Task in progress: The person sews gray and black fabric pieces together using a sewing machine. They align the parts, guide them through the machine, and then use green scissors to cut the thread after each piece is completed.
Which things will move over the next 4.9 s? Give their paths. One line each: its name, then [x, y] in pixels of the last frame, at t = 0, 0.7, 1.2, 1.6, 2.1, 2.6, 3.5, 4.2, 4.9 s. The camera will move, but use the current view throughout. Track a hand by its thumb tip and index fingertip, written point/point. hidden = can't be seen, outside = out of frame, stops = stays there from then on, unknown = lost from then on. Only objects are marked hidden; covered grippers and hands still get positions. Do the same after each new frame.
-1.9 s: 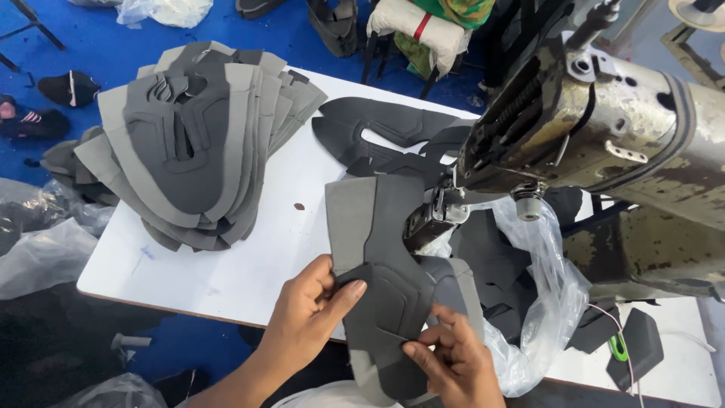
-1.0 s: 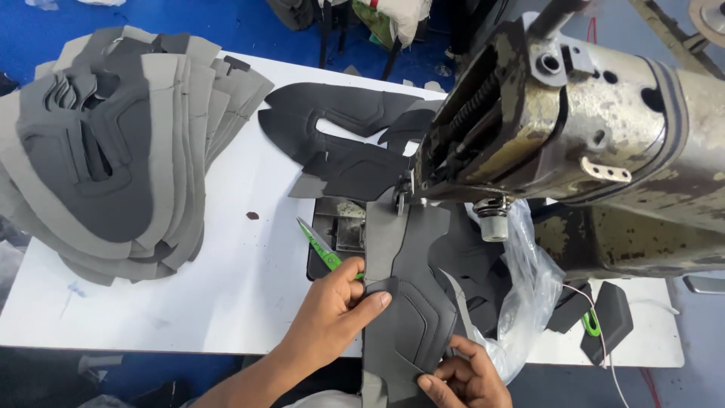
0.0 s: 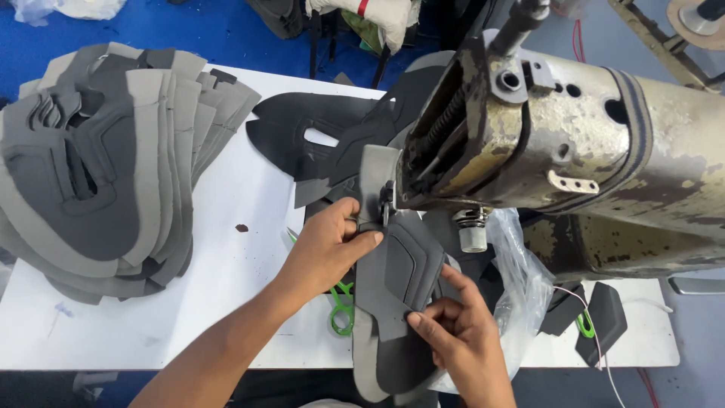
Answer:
gray and black shoe upper: [402, 266] [399, 248] [404, 230] [386, 236] [376, 238] [358, 252] [364, 236] [378, 245] [378, 238]
left hand: [378, 237]/[365, 218] [367, 276]/[356, 234] [371, 239]/[358, 205] [367, 210]/[379, 187] [369, 225]/[368, 203] [365, 242]/[370, 204] [366, 208]/[376, 182] [366, 205]/[373, 170] [363, 204]/[366, 183]
right hand: [415, 317]/[441, 269] [415, 290]/[436, 252] [418, 259]/[431, 232] [396, 256]/[421, 257] [385, 250]/[397, 255] [403, 258]/[413, 236] [343, 361]/[341, 349] [385, 277]/[371, 284] [398, 270]/[397, 257]

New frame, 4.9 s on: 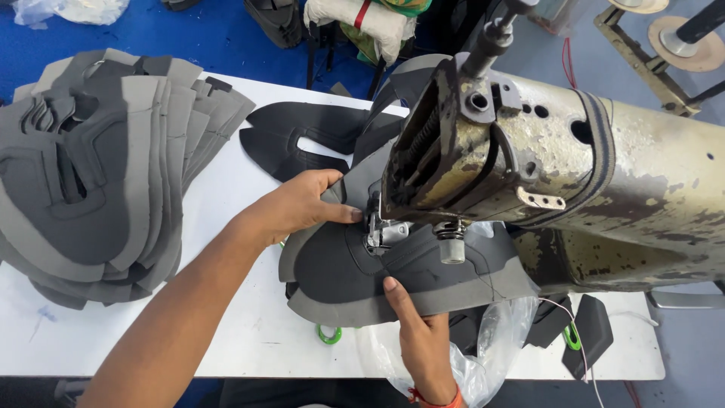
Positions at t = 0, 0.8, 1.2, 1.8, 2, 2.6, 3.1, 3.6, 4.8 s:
gray and black shoe upper: [374, 249] [374, 218] [376, 216] [374, 219] [371, 217] [370, 215] [362, 215] [334, 223] [321, 225]
green scissors: [328, 331] [328, 331] [328, 331] [328, 331] [328, 331] [328, 331] [328, 331] [328, 331] [323, 315]
left hand: [359, 216]/[363, 194] [361, 238]/[364, 213] [359, 238]/[356, 215] [361, 240]/[366, 215] [364, 238]/[363, 214] [364, 232]/[359, 202] [355, 218]/[346, 207] [359, 249]/[359, 244] [323, 293]/[302, 321]
right hand: [393, 281]/[392, 268] [468, 250]/[446, 239] [484, 243]/[456, 222] [401, 291]/[415, 259] [406, 283]/[418, 250] [407, 275]/[419, 246] [423, 263]/[435, 239] [431, 252]/[437, 234] [353, 331]/[355, 314]

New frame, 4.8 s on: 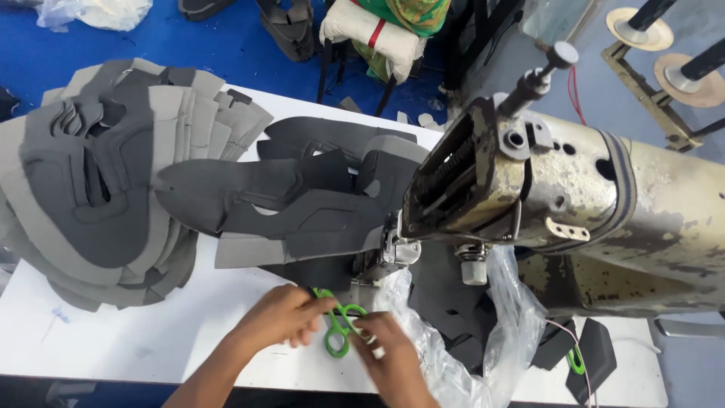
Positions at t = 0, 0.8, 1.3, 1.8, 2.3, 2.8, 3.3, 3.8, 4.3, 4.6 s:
gray and black shoe upper: [334, 218] [334, 218] [334, 218] [334, 218] [334, 218] [371, 221] [357, 223] stops
gray and black shoe upper: [232, 193] [178, 291] [153, 309] [118, 347] [169, 108] hidden hidden hidden hidden hidden
gray and black shoe upper: [95, 181] [95, 181] [95, 181] [95, 181] [95, 181] [95, 181] [95, 181] [107, 183] [92, 189] [90, 228]
green scissors: [335, 317] [276, 363] outside outside [316, 350] [302, 344] stops
small black fabric overlay piece: hidden hidden hidden hidden hidden [460, 311] [463, 310] [471, 322] [355, 353] [276, 394]
left hand: [333, 297]/[311, 324] [171, 297]/[158, 253] [180, 336]/[155, 282] [152, 343]/[134, 294] [166, 165]/[107, 128] [329, 250]/[335, 205] [109, 221]/[62, 206] [100, 216]/[30, 233] [52, 196]/[28, 181] [31, 279]/[37, 217]

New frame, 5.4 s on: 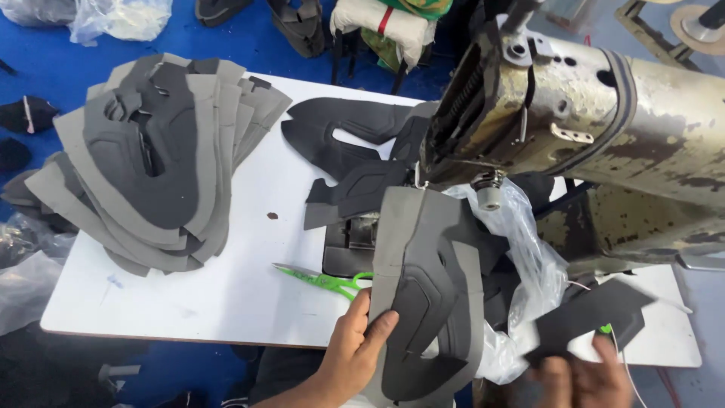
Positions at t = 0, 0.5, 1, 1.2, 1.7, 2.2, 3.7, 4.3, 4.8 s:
gray and black shoe upper: [425, 295] [425, 295] [427, 296] [426, 296] [413, 298] [386, 283] [380, 278] [400, 283] [413, 290]
small black fabric overlay piece: [589, 321] [405, 304] [407, 302] [406, 302] [392, 311] [367, 288] [351, 262] [353, 260] [357, 261]
left hand: [394, 316]/[396, 296] [378, 308]/[392, 306] [391, 317]/[400, 301] [393, 319]/[399, 300] [377, 324]/[383, 304] [368, 337]/[369, 325] [366, 314]/[370, 308] [375, 311]/[375, 309] [377, 310]/[375, 312]
right hand: [545, 356]/[564, 342] [407, 361]/[411, 331] [406, 360]/[410, 328] [404, 361]/[410, 330] [402, 360]/[425, 308] [399, 340]/[409, 285] [393, 318]/[398, 290] [455, 319]/[493, 275] [456, 323]/[521, 278]

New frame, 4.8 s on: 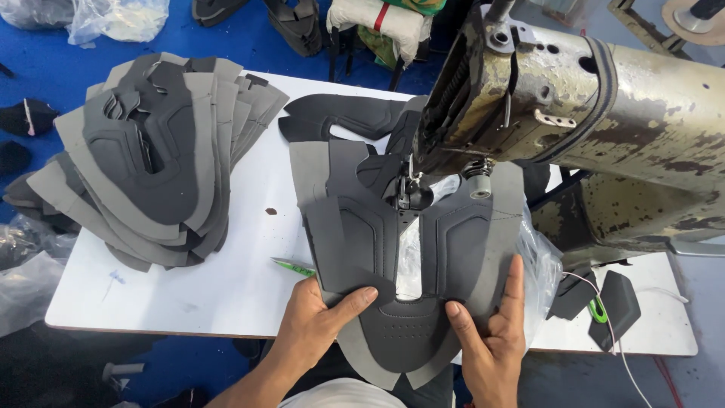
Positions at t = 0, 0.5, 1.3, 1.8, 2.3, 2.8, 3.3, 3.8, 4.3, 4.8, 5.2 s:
gray and black shoe upper: [406, 272] [402, 263] [389, 268] [384, 270] [395, 278] [411, 288] [408, 290] [405, 290] [405, 291] [407, 294] [416, 283]
small black fabric overlay piece: [351, 247] [352, 244] [355, 249] [366, 264] [383, 290] [399, 303] [397, 300] [395, 300] [392, 302] [395, 314] [406, 297]
left hand: [372, 295]/[371, 297] [371, 291]/[370, 292] [372, 295]/[373, 290] [376, 315]/[382, 307] [387, 337]/[388, 327] [392, 357]/[394, 340] [383, 309]/[368, 301] [378, 293]/[339, 301] [375, 281]/[352, 295] [379, 276]/[380, 278] [391, 262]/[385, 269]
right hand: [451, 305]/[514, 259] [449, 307]/[516, 263] [460, 306]/[462, 282] [406, 317]/[405, 280] [409, 330]/[421, 313] [419, 353]/[432, 333] [418, 354]/[431, 336] [413, 353]/[428, 333] [411, 350]/[428, 331] [416, 367]/[440, 322] [425, 348]/[450, 305]

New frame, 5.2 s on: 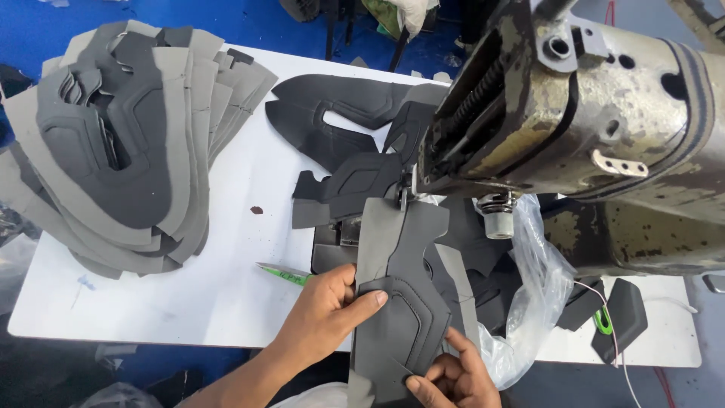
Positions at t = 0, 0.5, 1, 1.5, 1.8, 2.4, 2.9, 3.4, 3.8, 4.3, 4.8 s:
gray and black shoe upper: [410, 308] [423, 285] [416, 263] [413, 251] [413, 248] [414, 233] [380, 237] [372, 234] [369, 240] [369, 226] [383, 213]
small black fabric overlay piece: [399, 324] [417, 296] [412, 257] [413, 236] [412, 229] [413, 214] [402, 218] [402, 209] [400, 210] [399, 202] [390, 161]
left hand: [383, 296]/[376, 301] [398, 258]/[392, 265] [394, 219]/[392, 226] [392, 240]/[378, 217] [382, 250]/[374, 213] [385, 214]/[366, 219] [391, 186]/[404, 187] [385, 221]/[380, 190] [381, 220]/[383, 187] [376, 204]/[384, 172] [382, 185]/[389, 151]
right hand: [416, 374]/[446, 325] [440, 339]/[464, 288] [429, 304]/[458, 256] [427, 279]/[453, 238] [428, 271]/[457, 229] [433, 243]/[443, 230] [397, 238]/[409, 200] [399, 226]/[413, 197] [419, 224]/[420, 198] [416, 221]/[423, 197] [434, 263]/[391, 278]

